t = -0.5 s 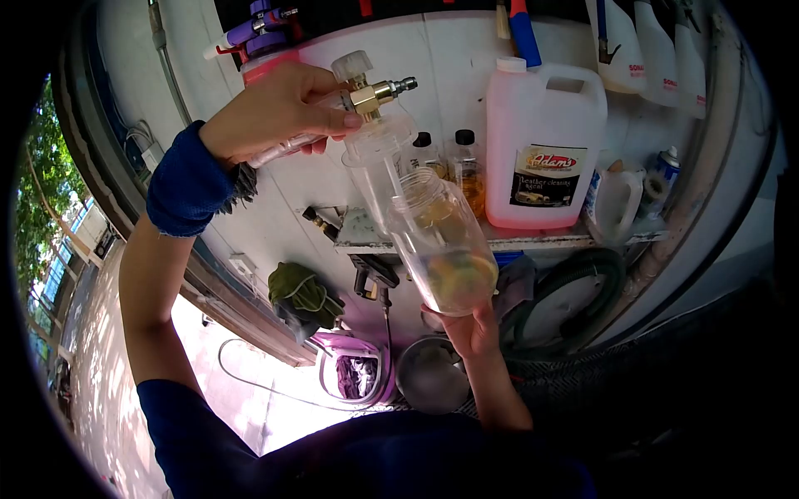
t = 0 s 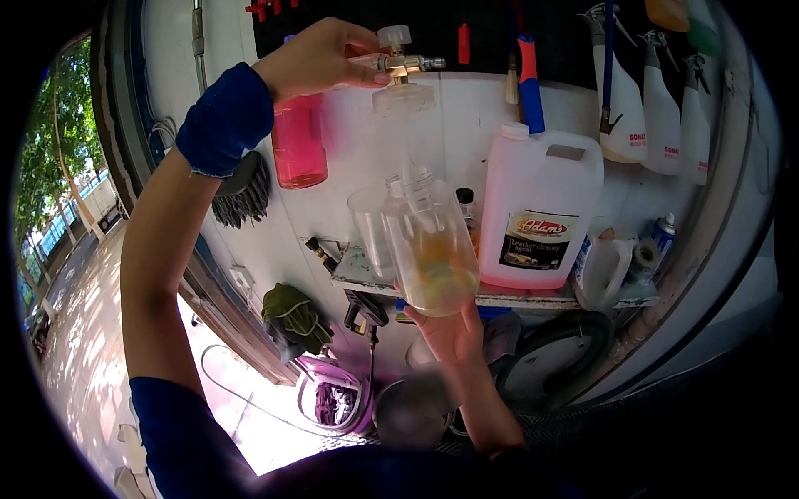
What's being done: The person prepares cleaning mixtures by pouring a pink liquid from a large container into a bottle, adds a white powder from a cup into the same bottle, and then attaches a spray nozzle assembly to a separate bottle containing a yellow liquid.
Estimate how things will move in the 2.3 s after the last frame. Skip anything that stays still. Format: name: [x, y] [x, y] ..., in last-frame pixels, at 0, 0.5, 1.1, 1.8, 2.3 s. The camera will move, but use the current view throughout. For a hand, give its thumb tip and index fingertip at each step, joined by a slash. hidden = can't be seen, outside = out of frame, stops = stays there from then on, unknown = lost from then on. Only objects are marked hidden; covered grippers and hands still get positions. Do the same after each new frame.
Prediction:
brass foam sprayer head with white cap and tube: [399, 70] [436, 26] [442, 41] [431, 57] hidden
clear plastic bottle with yellow liquid: [429, 246] [443, 144] [441, 177] [446, 222] [452, 240]
left hand: [385, 86]/[374, 64] [428, 28]/[423, 11] [417, 46]/[426, 24] [358, 224]/[355, 193] [361, 275]/[355, 248]
right hand: [468, 296]/[440, 262] [483, 185]/[447, 171] [476, 210]/[441, 197] [478, 252]/[455, 227] [476, 275]/[452, 245]

